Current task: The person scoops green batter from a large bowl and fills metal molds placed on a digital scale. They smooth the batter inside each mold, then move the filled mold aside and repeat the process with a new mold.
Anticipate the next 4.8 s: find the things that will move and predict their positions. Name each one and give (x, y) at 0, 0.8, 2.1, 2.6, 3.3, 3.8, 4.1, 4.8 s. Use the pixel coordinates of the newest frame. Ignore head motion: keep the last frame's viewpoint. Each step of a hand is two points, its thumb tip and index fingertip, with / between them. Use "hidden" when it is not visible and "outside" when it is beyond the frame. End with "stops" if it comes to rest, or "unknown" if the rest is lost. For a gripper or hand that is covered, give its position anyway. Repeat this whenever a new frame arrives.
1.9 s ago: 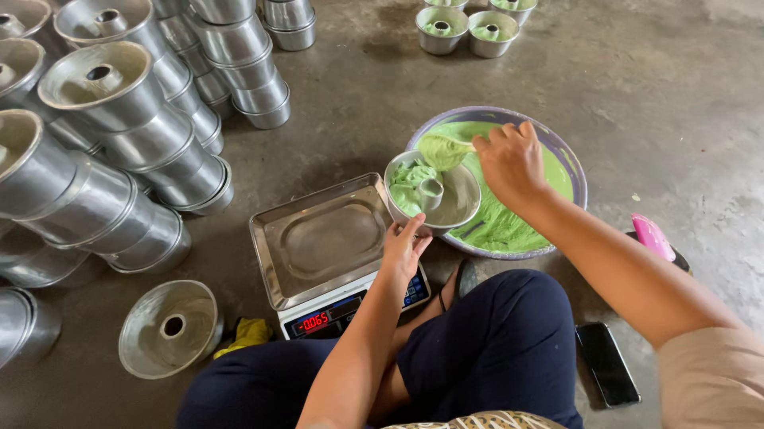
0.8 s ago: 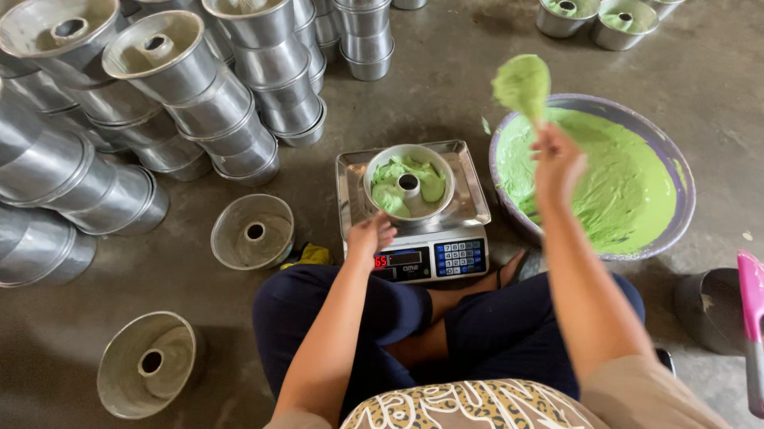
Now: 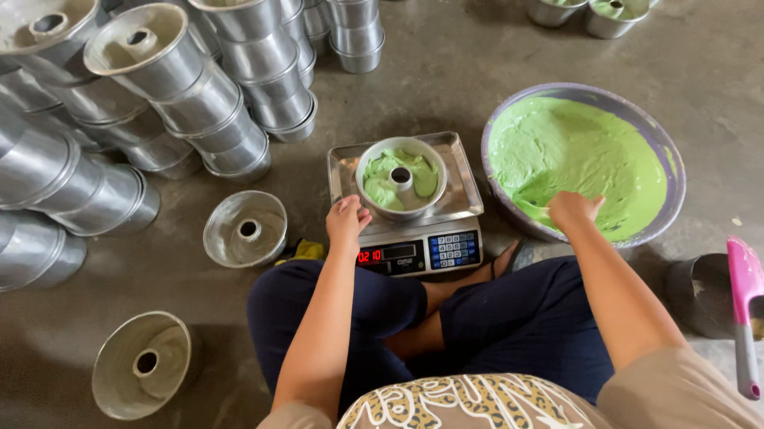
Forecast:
metal ring cake mold: (401, 178) (401, 178) (401, 178) (401, 178) (401, 178) (401, 178) (398, 171) (406, 162)
batter-coated spatula: (540, 210) (389, 183) (530, 175) (490, 126) (386, 163) (395, 167) (383, 173) (373, 151)
left hand: (355, 196)/(357, 194) (342, 186)/(343, 185) (480, 211)/(479, 206) (458, 195)/(457, 190) (339, 190)/(335, 183) (355, 184)/(351, 177) (369, 179)/(366, 171) (367, 150)/(366, 145)
right hand: (548, 206)/(555, 210) (415, 199)/(411, 187) (550, 170)/(548, 175) (506, 156)/(503, 151) (407, 164)/(405, 162) (409, 163)/(406, 151) (393, 162)/(385, 159) (376, 134)/(375, 129)

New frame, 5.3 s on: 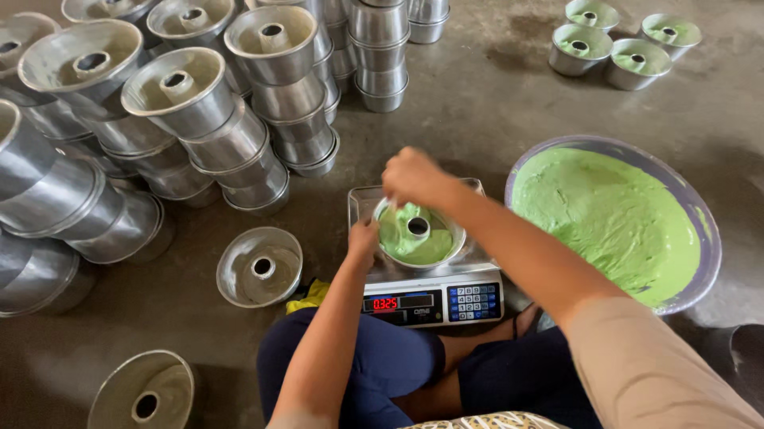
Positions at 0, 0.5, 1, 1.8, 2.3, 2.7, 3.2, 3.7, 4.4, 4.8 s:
metal ring cake mold: (418, 229) (415, 225) (418, 228) (423, 231) (412, 149) (463, 132) (611, 84) stops
metal ring cake mold: (260, 267) (260, 267) (260, 267) (260, 267) (260, 267) (260, 267) (260, 267) (281, 265) (482, 213) (496, 210)
batter-coated spatula: (390, 213) (405, 202) (423, 200) (454, 221) (459, 141) (491, 116) (488, 143) (408, 214) (585, 209) (580, 246)
left hand: (381, 215)/(383, 212) (393, 234)/(367, 230) (392, 237)/(368, 228) (404, 259)/(398, 259) (409, 160)/(413, 158) (480, 131)/(467, 125) (452, 193)/(446, 180) (318, 277)/(319, 281) (480, 245)/(477, 252) (490, 226)/(489, 231)
right hand: (396, 207)/(388, 197) (426, 187)/(428, 181) (444, 197)/(443, 194) (479, 226)/(478, 222) (475, 174)/(467, 167) (503, 146)/(497, 139) (501, 175)/(484, 173) (426, 251)/(417, 250) (580, 246)/(586, 233) (607, 253)/(590, 249)

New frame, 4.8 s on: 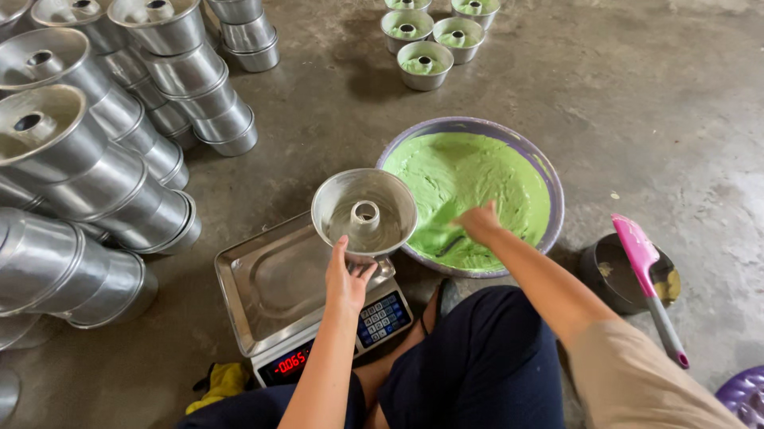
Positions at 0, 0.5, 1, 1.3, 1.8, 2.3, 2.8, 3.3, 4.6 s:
metal ring cake mold: (364, 213) (353, 203) (341, 206) (372, 204) (430, 206) (419, 212) (374, 213) (365, 212) (403, 213)
batter-coated spatula: (444, 222) (441, 239) (420, 221) (433, 146) (418, 160) (454, 137) (484, 217) (430, 213) (476, 219)
left hand: (341, 240)/(349, 243) (333, 225)/(335, 229) (326, 225)/(305, 235) (351, 220)/(330, 230) (383, 212)/(394, 225) (386, 221)/(387, 227) (334, 235)/(345, 238) (329, 237)/(336, 239) (374, 240)/(376, 238)
right hand: (466, 220)/(453, 221) (462, 219)/(458, 225) (423, 222)/(426, 233) (458, 171)/(453, 162) (475, 146)/(458, 145) (491, 154)/(493, 147) (499, 209)/(498, 211) (435, 215)/(430, 220) (488, 210)/(484, 210)

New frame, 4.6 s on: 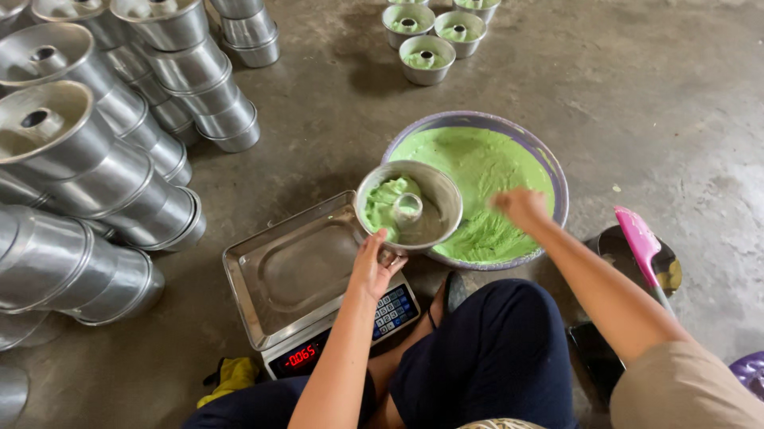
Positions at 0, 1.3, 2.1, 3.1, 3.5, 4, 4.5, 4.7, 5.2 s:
metal ring cake mold: (408, 206) (427, 202) (300, 266) stops
batter-coated spatula: (480, 212) (438, 174) (296, 220) (453, 251) (426, 219) (294, 287) (326, 177) (430, 173) (467, 254)
left hand: (381, 233)/(382, 231) (409, 224)/(397, 227) (296, 291)/(300, 293) (336, 267)/(331, 260) (400, 261)/(397, 255) (241, 307)/(238, 300) (252, 307)/(250, 299) (248, 306)/(247, 299) (256, 306)/(255, 298)
right hand: (492, 203)/(488, 203) (471, 165)/(464, 157) (315, 233)/(313, 231) (468, 235)/(472, 233) (442, 228)/(441, 227) (336, 292)/(320, 280) (360, 204)/(358, 224) (447, 190)/(448, 180) (476, 239)/(482, 235)

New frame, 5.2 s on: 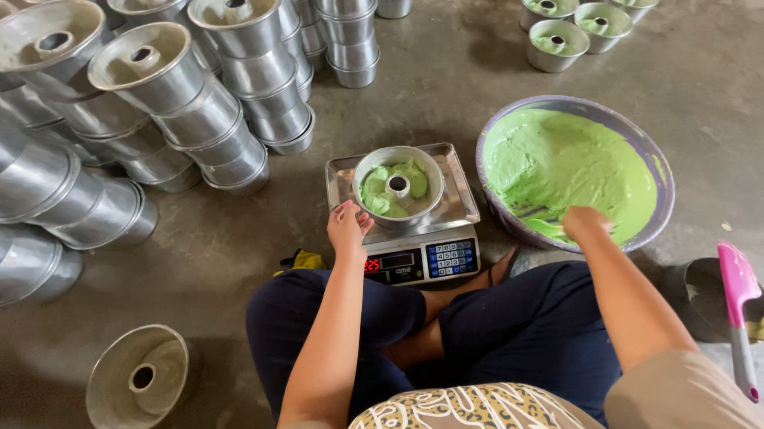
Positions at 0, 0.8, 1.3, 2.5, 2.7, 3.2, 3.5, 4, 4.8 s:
batter-coated spatula: (547, 228) (391, 197) (411, 133) (512, 191) (514, 182) (409, 199) (381, 188) (539, 166) (430, 170)
left hand: (353, 203)/(351, 199) (349, 206)/(345, 200) (364, 186)/(361, 183) (464, 230)/(462, 226) (462, 228)/(461, 223) (391, 232)/(390, 228) (368, 226)/(368, 223) (352, 204)/(352, 202) (370, 199)/(366, 194)
right hand: (562, 215)/(569, 214) (423, 221)/(414, 205) (432, 161)/(423, 160) (525, 184)/(525, 190) (523, 184)/(519, 180) (435, 214)/(430, 204) (396, 199)/(395, 193) (554, 186)/(562, 189) (459, 156)/(457, 158)

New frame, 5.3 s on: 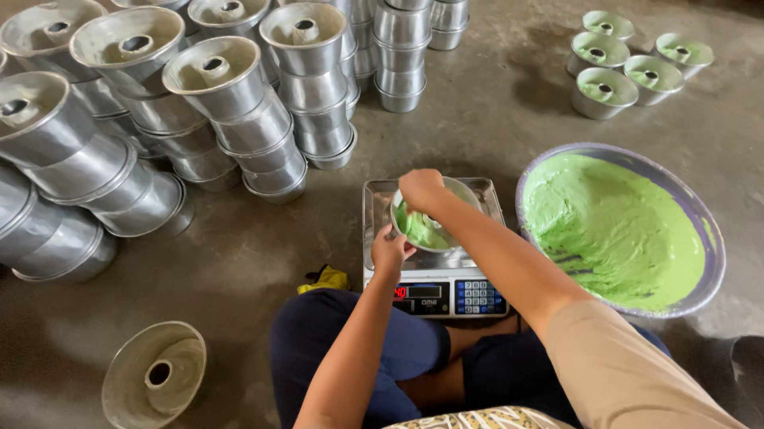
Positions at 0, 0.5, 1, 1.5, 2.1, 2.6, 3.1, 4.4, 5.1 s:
metal ring cake mold: (432, 216) (434, 214) (425, 215) (421, 216) (421, 216) (423, 215) (428, 218) (659, 105) hidden
batter-coated spatula: (415, 222) (413, 187) (393, 202) (392, 196) (409, 200) (423, 195) (445, 203) (497, 92) (410, 193)
left hand: (407, 228)/(397, 213) (399, 213)/(403, 212) (383, 201)/(381, 197) (387, 206)/(374, 197) (381, 206)/(372, 199) (382, 212)/(373, 210) (394, 227)/(386, 225) (507, 124)/(502, 123) (245, 333)/(252, 328)
right hand: (414, 205)/(416, 191) (412, 175)/(414, 163) (397, 190)/(396, 178) (409, 187)/(408, 178) (420, 182)/(424, 182) (441, 187)/(440, 186) (465, 203)/(467, 207) (504, 124)/(509, 112) (429, 222)/(423, 221)

